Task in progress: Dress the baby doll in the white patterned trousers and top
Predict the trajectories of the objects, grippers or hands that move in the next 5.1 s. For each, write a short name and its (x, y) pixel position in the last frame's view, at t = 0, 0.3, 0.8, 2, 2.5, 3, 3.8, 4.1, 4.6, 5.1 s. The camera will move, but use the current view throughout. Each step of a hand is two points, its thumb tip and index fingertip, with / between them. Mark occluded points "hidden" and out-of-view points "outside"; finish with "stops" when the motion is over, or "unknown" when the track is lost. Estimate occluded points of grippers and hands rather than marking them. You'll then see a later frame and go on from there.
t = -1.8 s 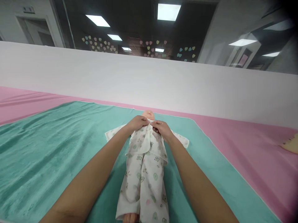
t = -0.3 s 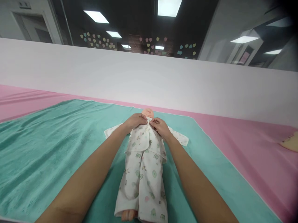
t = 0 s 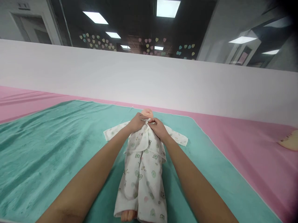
left hand: (145, 121)/(149, 119) (142, 121)/(147, 119) (145, 123)/(149, 120) (143, 124)/(147, 123) (147, 134)/(148, 134) (147, 132)/(146, 134) (148, 131)/(148, 134) (147, 132)/(147, 134) (149, 134)/(147, 139) (146, 133)/(145, 139)
right hand: (149, 123)/(149, 123) (145, 134)/(146, 125) (145, 139)/(144, 129) (149, 135)/(150, 134) (150, 134)/(152, 137) (150, 132)/(151, 135) (151, 131)/(151, 135) (151, 135)/(151, 134) (149, 136)/(152, 134) (150, 133)/(151, 132)

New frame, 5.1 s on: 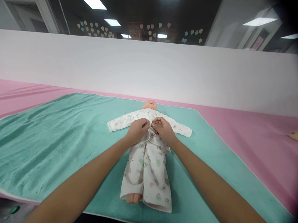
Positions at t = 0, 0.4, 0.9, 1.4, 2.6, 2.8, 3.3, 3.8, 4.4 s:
left hand: (149, 124)/(148, 130) (149, 123)/(150, 128) (149, 124)/(146, 129) (148, 124)/(147, 129) (143, 123)/(150, 126) (143, 125)/(149, 128) (140, 124)/(145, 127) (113, 121)/(110, 122) (117, 126)/(118, 126)
right hand: (153, 124)/(154, 122) (152, 124)/(153, 123) (152, 125)/(152, 124) (152, 126)/(152, 126) (153, 127)/(151, 127) (152, 127)/(150, 127) (156, 125)/(152, 125) (191, 130)/(193, 130) (169, 155)/(168, 150)

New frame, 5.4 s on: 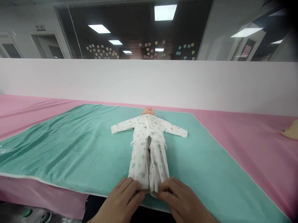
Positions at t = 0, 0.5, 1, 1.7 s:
left hand: (137, 198)/(145, 196) (141, 185)/(149, 182) (149, 181)/(153, 182) (146, 179)/(151, 181)
right hand: (170, 195)/(162, 201) (165, 186)/(150, 175) (171, 189)/(156, 176) (167, 188)/(156, 175)

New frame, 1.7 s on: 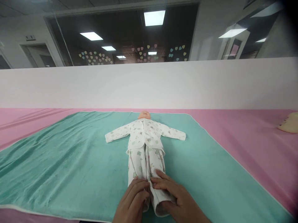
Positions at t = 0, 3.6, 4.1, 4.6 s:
crumpled white garment: hidden hidden (170, 188) (204, 153)

